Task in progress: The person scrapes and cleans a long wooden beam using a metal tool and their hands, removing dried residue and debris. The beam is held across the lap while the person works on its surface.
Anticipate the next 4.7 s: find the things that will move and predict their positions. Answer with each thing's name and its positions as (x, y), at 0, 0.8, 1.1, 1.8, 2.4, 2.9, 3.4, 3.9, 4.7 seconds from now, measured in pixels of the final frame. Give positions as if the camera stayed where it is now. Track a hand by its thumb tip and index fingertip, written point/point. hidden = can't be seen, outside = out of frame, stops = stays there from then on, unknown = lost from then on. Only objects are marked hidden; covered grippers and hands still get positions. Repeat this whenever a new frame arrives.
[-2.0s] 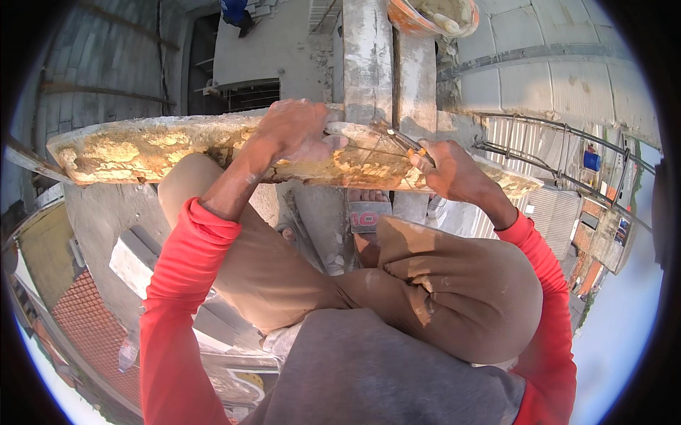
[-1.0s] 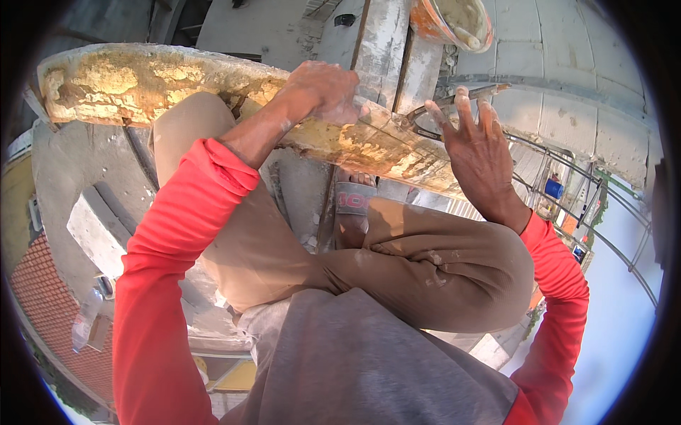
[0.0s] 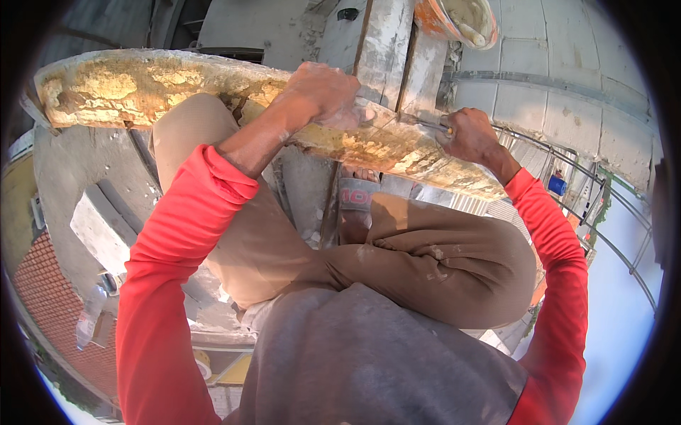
metal pincers with black and orange handles: (436, 123) (449, 131) (445, 110) (445, 143) (446, 125) (435, 109) (442, 137) (449, 127) (446, 138)
right hand: (444, 140)/(454, 130) (475, 156)/(472, 131) (475, 122)/(466, 89) (468, 168)/(465, 162) (474, 143)/(480, 137) (472, 119)/(480, 113) (448, 164)/(454, 152) (477, 149)/(481, 133) (470, 160)/(457, 139)

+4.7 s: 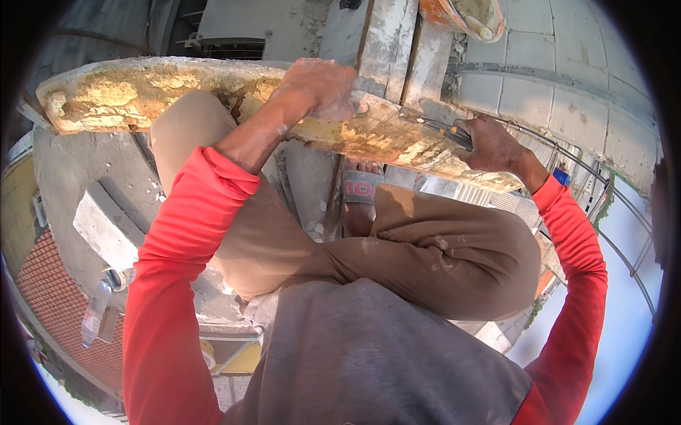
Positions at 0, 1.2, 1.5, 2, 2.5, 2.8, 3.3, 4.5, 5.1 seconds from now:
metal pincers with black and orange handles: (447, 130) (446, 124) (449, 121) (443, 93) (448, 113) (446, 99) (445, 101) (450, 114) (450, 122)
right hand: (471, 152)/(458, 130) (469, 148)/(481, 142) (478, 159)/(479, 146) (476, 101)/(458, 57) (486, 134)/(479, 104) (486, 110)/(479, 83) (490, 111)/(475, 76) (475, 128)/(478, 128) (478, 157)/(473, 138)

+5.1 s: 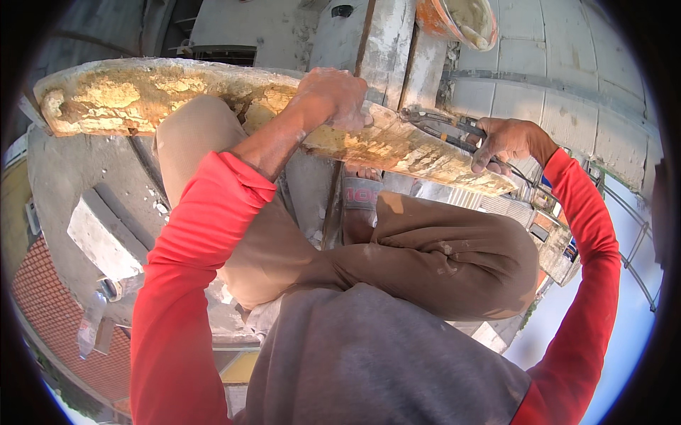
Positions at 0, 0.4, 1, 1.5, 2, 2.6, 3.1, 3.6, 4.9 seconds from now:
long wooden plank with peeling yellow paint: (277, 108) (281, 107) (276, 107) (279, 110) (281, 112) (287, 113) (358, 113) (354, 128) (322, 95)
metal pincers with black and orange handles: (448, 130) (444, 104) (442, 96) (447, 112) (445, 115) (472, 132) (461, 114) (385, 110) (517, 171)
left hand: (363, 121)/(344, 105) (363, 120)/(343, 103) (362, 121)/(346, 106) (363, 118)/(346, 103) (362, 117)/(341, 102) (363, 124)/(338, 100) (356, 151)/(346, 132) (342, 162)/(357, 140) (358, 101)/(339, 82)
right hand: (476, 163)/(470, 144) (485, 117)/(479, 89) (475, 99)/(458, 62) (476, 124)/(488, 114) (476, 132)/(480, 123) (460, 156)/(462, 164) (448, 138)/(450, 134) (393, 144)/(395, 135) (501, 160)/(504, 161)

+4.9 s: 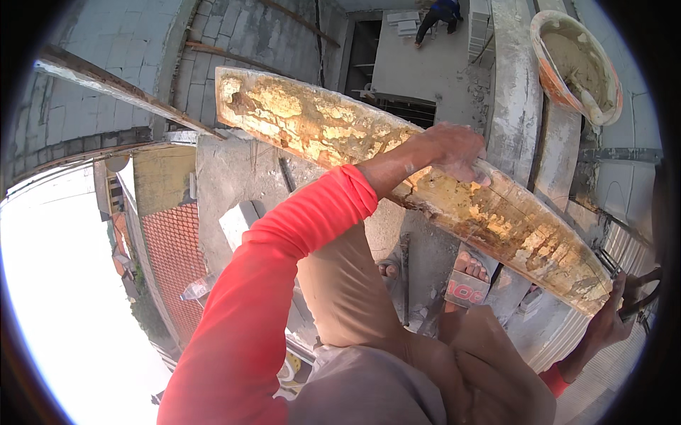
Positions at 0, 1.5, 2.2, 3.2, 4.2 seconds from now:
long wooden plank with peeling yellow paint: (426, 178) (506, 211) (470, 188) stops
metal pincers with black and orange handles: (634, 292) (542, 321) (546, 293) (482, 321) (484, 331)
thin metal wire: hidden (548, 266) (537, 263) (555, 192) (538, 301)
left hand: (484, 186)/(472, 162) (561, 235)/(553, 248) (535, 291)/(520, 300) (557, 178)/(553, 194) (521, 330)/(542, 300)
right hand: (622, 276)/(626, 276) (531, 332)/(521, 333) (525, 316)/(556, 304) (468, 336)/(489, 323) (575, 284)/(564, 281)

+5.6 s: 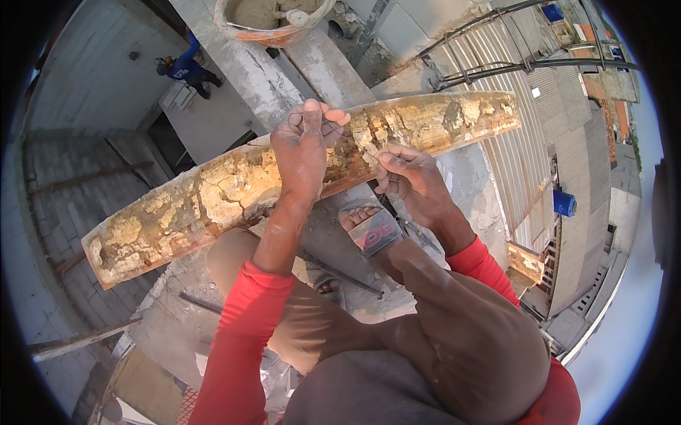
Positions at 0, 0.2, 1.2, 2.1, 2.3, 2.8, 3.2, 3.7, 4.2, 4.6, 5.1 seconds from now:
thin metal wire: (356, 143) (311, 148) (313, 157) (386, 128) (391, 125) (442, 148) (357, 130) (329, 147) (318, 161) (328, 165) (318, 155)
left hand: (311, 101)/(326, 110) (248, 93)/(267, 96) (259, 92)/(275, 97) (358, 128)/(356, 143) (352, 115)/(357, 133) (397, 168)/(390, 171) (338, 113)/(348, 122) (277, 107)/(294, 107) (221, 161)/(238, 151) (289, 160)/(312, 159) (244, 139)/(252, 134)
right hand: (387, 153)/(377, 158) (392, 175)/(380, 178) (421, 150)/(416, 163) (420, 127)/(417, 137) (439, 120)/(432, 126) (516, 104)/(513, 113) (377, 135)/(373, 144) (368, 161)/(367, 177) (403, 154)/(397, 168) (363, 166)/(357, 178) (397, 150)/(389, 167)

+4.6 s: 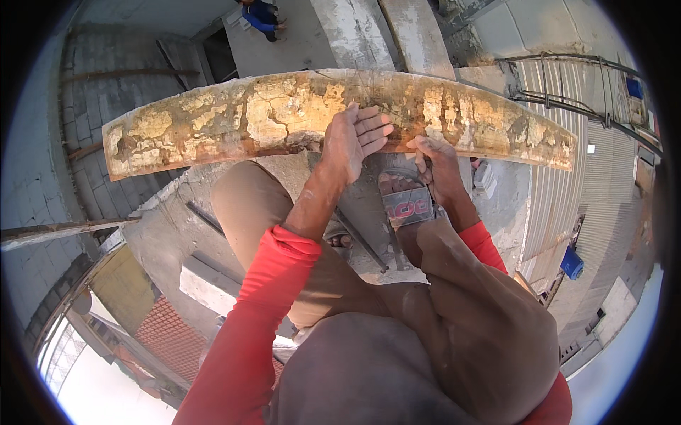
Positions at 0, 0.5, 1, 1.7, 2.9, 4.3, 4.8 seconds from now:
thin metal wire: (388, 122) (389, 107) (407, 111) (418, 94) (518, 100) (465, 82) (457, 122)
left hand: (352, 101)/(374, 110) (317, 63)/(326, 62) (354, 64)/(372, 70) (339, 48)/(361, 73) (426, 92)/(429, 120) (412, 95)/(410, 134) (411, 138)/(385, 162)
right hand: (422, 137)/(411, 146) (468, 135)/(452, 147) (467, 142)/(451, 152) (498, 111)/(475, 110) (611, 108)/(600, 91) (532, 70)/(513, 66) (517, 109)/(514, 117)

